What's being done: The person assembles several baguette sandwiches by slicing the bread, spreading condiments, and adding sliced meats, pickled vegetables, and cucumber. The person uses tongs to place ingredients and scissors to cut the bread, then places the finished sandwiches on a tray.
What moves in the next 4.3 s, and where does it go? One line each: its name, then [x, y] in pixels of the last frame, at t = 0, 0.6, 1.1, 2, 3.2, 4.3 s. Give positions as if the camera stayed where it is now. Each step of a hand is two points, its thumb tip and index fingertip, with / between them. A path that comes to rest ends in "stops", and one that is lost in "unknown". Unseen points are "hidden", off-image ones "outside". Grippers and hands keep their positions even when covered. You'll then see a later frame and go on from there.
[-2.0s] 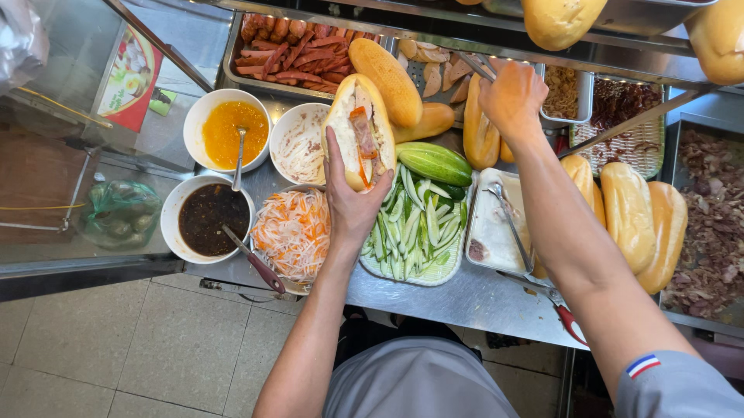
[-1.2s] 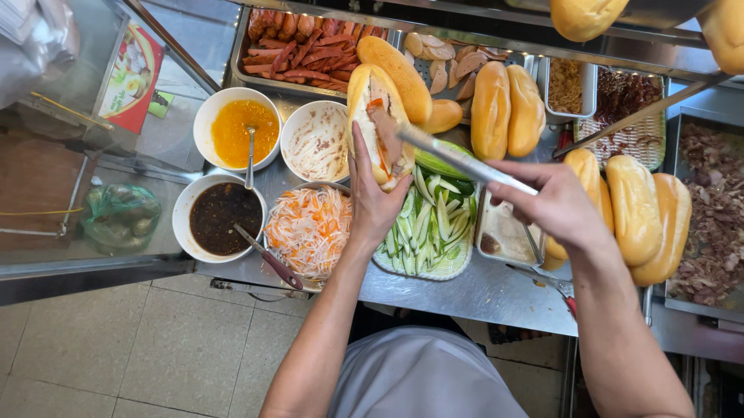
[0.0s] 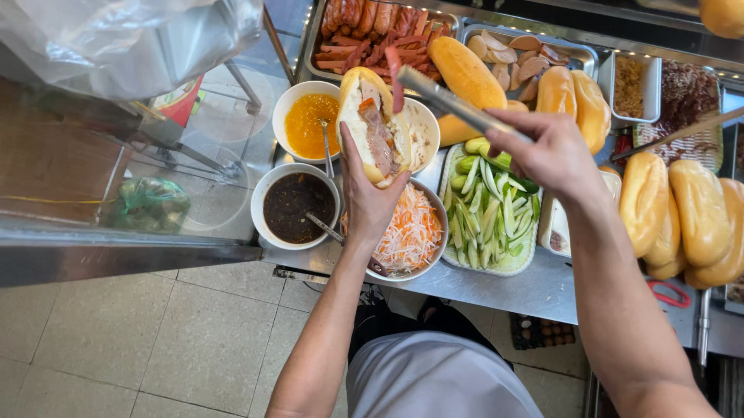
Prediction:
filled baguette sandwich: [373, 125] [703, 187] outside outside outside outside
metal tongs: [463, 110] outside outside outside outside outside
red sausage strip: [395, 79] [696, 189] outside outside outside outside
left hand: [407, 173]/[338, 123] [686, 263]/[668, 171] outside outside outside outside
right hand: [490, 136]/[487, 114] outside outside outside outside outside

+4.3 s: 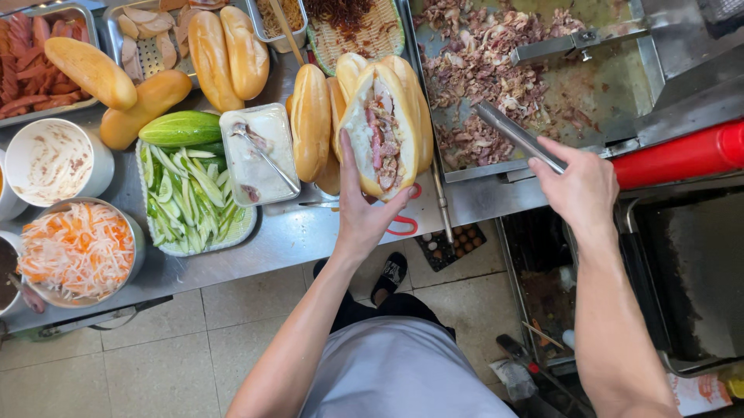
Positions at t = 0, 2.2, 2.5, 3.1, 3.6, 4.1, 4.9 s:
filled baguette sandwich: [380, 131] outside outside outside outside outside outside
metal tongs: [521, 137] hidden outside [89, 221] [126, 238] [148, 238] [65, 244]
red sausage strip: [375, 139] outside outside outside outside hidden hidden
portion of chopped grilled meat: [389, 145] outside outside outside [21, 257] hidden hidden
portion of pickled radish and carrot: hidden hidden hidden hidden hidden [1, 296] outside
left hand: [409, 190]/[338, 128] outside outside outside [2, 274]/outside outside outside
right hand: [529, 162]/[541, 136] outside outside [12, 294]/[21, 241] [76, 296]/[62, 246] [134, 270]/[120, 242] [23, 316]/[16, 282]

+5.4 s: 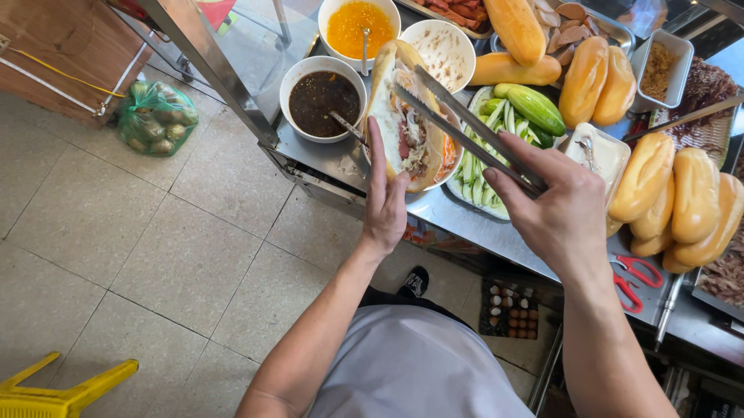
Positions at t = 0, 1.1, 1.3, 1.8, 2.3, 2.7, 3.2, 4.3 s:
filled baguette sandwich: [406, 115] [412, 121] [387, 119] [316, 159] [296, 170] [304, 131] [345, 95] [388, 130]
metal tongs: [468, 128] [478, 152] [512, 147] [505, 146] stops
ladle with dark red handle: [349, 128] [349, 128] [357, 131] [379, 141] [360, 91] [409, 70] [452, 78] hidden
portion of pickled radish and carrot: [407, 93] [421, 125] [393, 122] [322, 164] [296, 173] [306, 133] [347, 104] [389, 129]
left hand: [404, 177]/[372, 117] [409, 177]/[375, 123] [385, 176]/[346, 121] [323, 213]/[281, 164] [301, 219]/[267, 171] [307, 173]/[280, 130] [332, 122]/[305, 69] [368, 194]/[351, 128]
right hand: [488, 172]/[501, 135] [506, 202]/[521, 165] [516, 178]/[538, 159] [391, 175]/[410, 135] [399, 94]/[398, 85] [478, 69]/[470, 67] [547, 94]/[537, 97] [435, 162]/[422, 146]

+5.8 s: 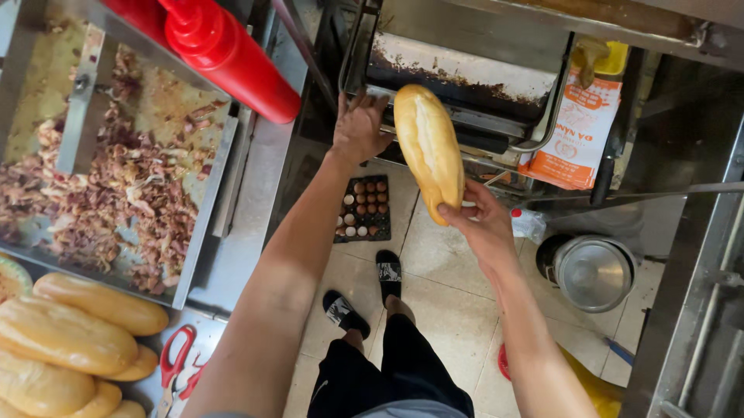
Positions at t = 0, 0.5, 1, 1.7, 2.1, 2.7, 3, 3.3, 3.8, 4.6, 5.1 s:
filled baguette sandwich: [429, 151] [412, 101] hidden hidden hidden hidden hidden hidden hidden hidden hidden
split baguette: [66, 337] [66, 337] [66, 337] [66, 337] [34, 394] outside outside outside outside outside outside
sandwich press lid with black handle: [459, 70] [481, 55] [503, 41] [410, 150] stops
right hand: [439, 212]/[454, 181] [415, 138]/[425, 123] [412, 63]/[418, 69] [260, 274]/[256, 280] outside outside outside outside outside outside outside

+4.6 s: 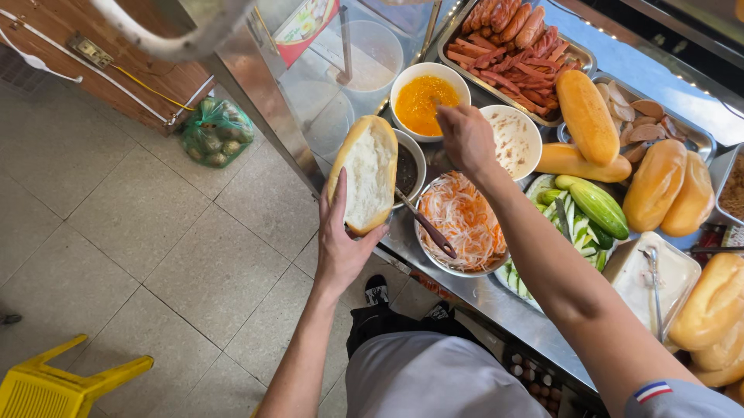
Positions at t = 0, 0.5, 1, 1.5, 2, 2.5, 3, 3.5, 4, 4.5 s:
split baguette: [364, 174] [368, 177] [366, 176] [395, 151] [404, 148] [388, 130] [376, 157] [473, 189] outside outside
long metal spoon: [439, 107] [435, 123] [440, 121] [450, 139] [495, 117] [444, 209] [480, 110] hidden hidden hidden
left hand: [385, 227]/[343, 168] [390, 218]/[348, 160] [394, 218]/[352, 157] [417, 202]/[385, 132] [422, 202]/[407, 139] [403, 188]/[378, 121] [395, 211]/[374, 142] [510, 268]/[552, 191] outside outside
right hand: [435, 121]/[436, 112] [443, 121]/[437, 117] [457, 121]/[445, 119] [472, 169]/[465, 152] [503, 132]/[492, 123] [475, 229]/[463, 216] [489, 112]/[478, 107] [595, 218]/[565, 192] outside outside

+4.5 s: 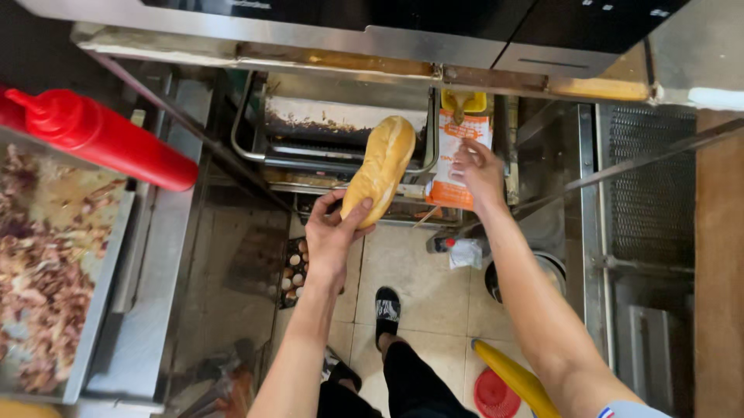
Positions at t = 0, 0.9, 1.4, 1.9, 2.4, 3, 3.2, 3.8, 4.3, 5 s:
split baguette: [379, 170] [412, 92] [409, 90] [408, 90] [404, 91] [410, 88] [414, 82] [408, 82] [411, 74] [306, 154]
wooden-handled pastry brush: [458, 110] hidden hidden [447, 80] hidden hidden hidden [448, 69] [451, 72] hidden
left hand: [364, 203]/[351, 193] [390, 104]/[385, 102] [387, 112]/[380, 105] [386, 116]/[379, 107] [382, 112]/[376, 104] [390, 100]/[385, 94] [393, 99]/[387, 84] [390, 109]/[404, 89] [381, 110]/[396, 91] [283, 206]/[271, 198]
right hand: [452, 155]/[458, 141] [501, 86]/[508, 82] [550, 70]/[555, 66] [469, 65]/[463, 62] [487, 66]/[482, 66] [518, 94]/[520, 89] [524, 97]/[527, 90] [482, 52]/[477, 57] [486, 44]/[481, 43] [465, 115]/[462, 99]

